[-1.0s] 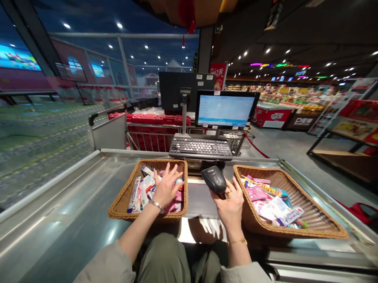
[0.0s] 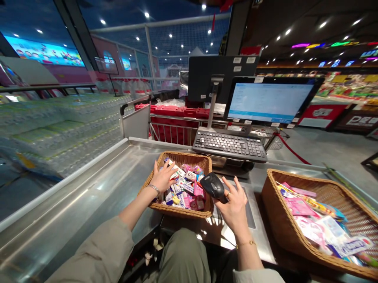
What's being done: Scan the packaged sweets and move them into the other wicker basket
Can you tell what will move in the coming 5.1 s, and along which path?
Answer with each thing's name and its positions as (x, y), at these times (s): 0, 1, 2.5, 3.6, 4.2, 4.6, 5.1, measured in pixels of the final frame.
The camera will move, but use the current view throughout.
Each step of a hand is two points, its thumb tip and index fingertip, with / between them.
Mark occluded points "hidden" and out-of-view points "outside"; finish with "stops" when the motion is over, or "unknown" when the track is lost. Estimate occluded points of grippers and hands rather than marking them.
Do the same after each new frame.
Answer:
black handheld barcode scanner: (213, 186) (212, 185) (219, 185) (221, 184) (224, 184) (227, 184) (230, 183)
long white and blue candy stick pack: hidden hidden hidden (185, 183) (185, 180) (192, 169) (206, 163)
left hand: (175, 180)/(179, 170) (161, 184)/(167, 175) (174, 160)/(176, 164) (182, 189)/(181, 183) (179, 181)/(181, 179) (186, 173)/(187, 169) (198, 168)/(198, 164)
right hand: (215, 196)/(215, 192) (213, 195)/(213, 190) (218, 194)/(221, 192) (221, 194)/(223, 192) (223, 195)/(226, 193) (226, 194)/(228, 192) (232, 195)/(233, 191)

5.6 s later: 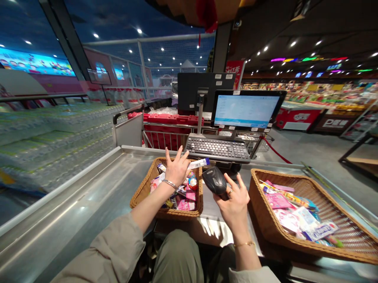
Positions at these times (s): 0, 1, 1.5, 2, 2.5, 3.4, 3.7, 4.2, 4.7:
black handheld barcode scanner: (215, 181) (213, 182) (211, 182) (216, 182) (227, 181) (259, 186) (274, 189) (300, 199) (322, 208)
long white and blue candy stick pack: (198, 164) (198, 163) (197, 163) (199, 163) (207, 165) (228, 168) (237, 171) (251, 179) (264, 186)
left hand: (190, 168)/(192, 165) (189, 167)/(191, 164) (189, 166)/(190, 163) (191, 166)/(192, 163) (197, 166)/(201, 163) (219, 166)/(222, 164) (228, 168)/(232, 165) (243, 172)/(248, 169) (259, 176)/(264, 175)
right hand: (216, 192)/(217, 185) (215, 192)/(215, 185) (214, 194)/(214, 186) (217, 192)/(218, 186) (227, 192)/(229, 188) (256, 196)/(259, 188) (269, 198)/(276, 190) (290, 206)/(305, 202) (309, 215)/(324, 215)

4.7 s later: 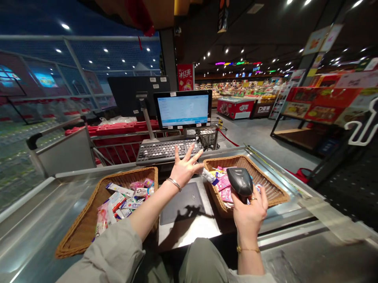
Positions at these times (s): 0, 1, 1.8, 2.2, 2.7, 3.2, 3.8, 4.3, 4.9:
black handheld barcode scanner: (240, 182) (260, 186) (233, 181) (197, 181) (168, 187) (157, 194) stops
long white and blue candy stick pack: (208, 175) (234, 179) hidden hidden (229, 200) stops
long white and blue candy stick pack: hidden (134, 206) (134, 206) (134, 206) (134, 206) (134, 206) (134, 206) (134, 206) (125, 208)
left hand: (200, 169)/(203, 167) (221, 165)/(232, 157) (198, 184)/(196, 168) (163, 191)/(161, 176) (137, 201)/(137, 184) (127, 210)/(130, 191) (126, 214)/(134, 203) (125, 209)/(129, 210) (110, 205)/(113, 205)
right hand: (233, 190)/(242, 186) (249, 190)/(263, 191) (225, 189)/(235, 184) (195, 192)/(199, 182) (168, 198)/(170, 193) (158, 203)/(159, 198) (155, 203)/(157, 199) stops

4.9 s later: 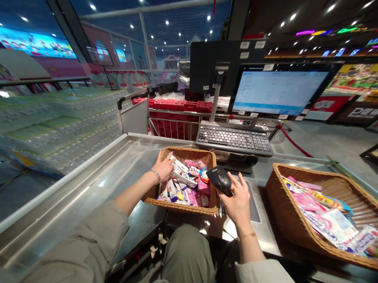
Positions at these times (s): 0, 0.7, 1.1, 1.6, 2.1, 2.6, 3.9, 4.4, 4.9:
black handheld barcode scanner: (219, 179) (221, 180) (222, 181) (223, 180) (224, 180) (228, 180) (236, 183) stops
long white and blue candy stick pack: (184, 179) (188, 182) (187, 181) (188, 180) (184, 169) (194, 167) (216, 160) stops
left hand: (171, 172)/(172, 172) (182, 185)/(184, 177) (180, 182)/(183, 179) (180, 178)/(181, 178) (176, 174)/(177, 171) (184, 170)/(181, 167) (201, 162)/(200, 161) stops
right hand: (218, 188)/(220, 185) (220, 188)/(222, 185) (221, 188)/(223, 187) (222, 189)/(224, 187) (224, 190)/(225, 187) (228, 190)/(229, 186) (240, 196)/(240, 188) stops

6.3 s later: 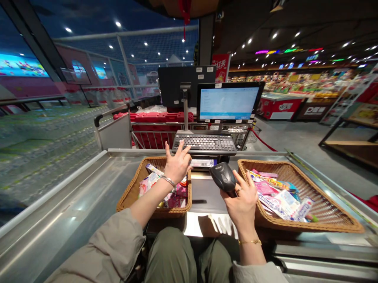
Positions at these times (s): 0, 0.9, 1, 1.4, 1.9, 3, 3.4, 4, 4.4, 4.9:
black handheld barcode scanner: (223, 177) (259, 180) (264, 181) (288, 188) (309, 196) (300, 193) (248, 179) (208, 177) (198, 180) (192, 181)
long white and blue candy stick pack: (203, 163) (229, 168) (232, 169) (245, 174) (258, 181) hidden hidden hidden hidden hidden
left hand: (191, 165)/(191, 163) (215, 163)/(217, 162) (218, 163)/(220, 162) (231, 165)/(231, 164) (244, 167)/(246, 168) (246, 184)/(244, 165) (207, 183)/(205, 166) (171, 185)/(171, 172) (160, 188)/(163, 177) (155, 187)/(158, 176)
right hand: (223, 187)/(225, 182) (255, 189)/(263, 181) (258, 189)/(267, 182) (277, 194)/(290, 191) (294, 199)/(313, 200) (286, 197)/(302, 198) (246, 189)/(251, 181) (209, 186)/(210, 183) (198, 189)/(200, 186) (191, 189)/(194, 186)

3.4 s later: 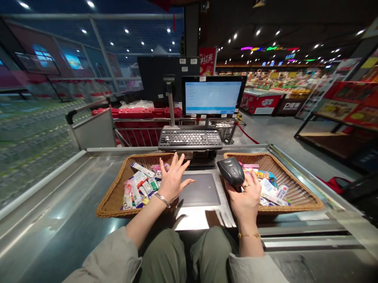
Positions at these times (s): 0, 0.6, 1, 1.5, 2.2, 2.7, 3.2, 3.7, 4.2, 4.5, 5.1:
black handheld barcode scanner: (231, 171) (194, 172) (184, 176) (178, 178) (176, 178) (176, 178) (177, 177) (178, 177) (181, 177) stops
long white and blue candy stick pack: hidden hidden hidden hidden hidden hidden (150, 188) (153, 187) (152, 187) (154, 185) (157, 173)
left hand: (192, 179)/(190, 162) (156, 183)/(157, 170) (146, 187)/(149, 176) (140, 186)/(143, 175) (137, 191)/(139, 192) (137, 192)/(138, 192) (145, 185)/(146, 183) (145, 188)/(151, 182) (146, 185)/(149, 185) (146, 183)/(150, 182) (151, 176)/(151, 174)
right hand: (229, 181)/(233, 173) (194, 182)/(196, 178) (184, 185)/(187, 182) (177, 186)/(180, 182) (175, 186)/(178, 183) (175, 186)/(178, 182) (176, 186)/(179, 182) (177, 186)/(180, 182) (180, 186)/(183, 183) stops

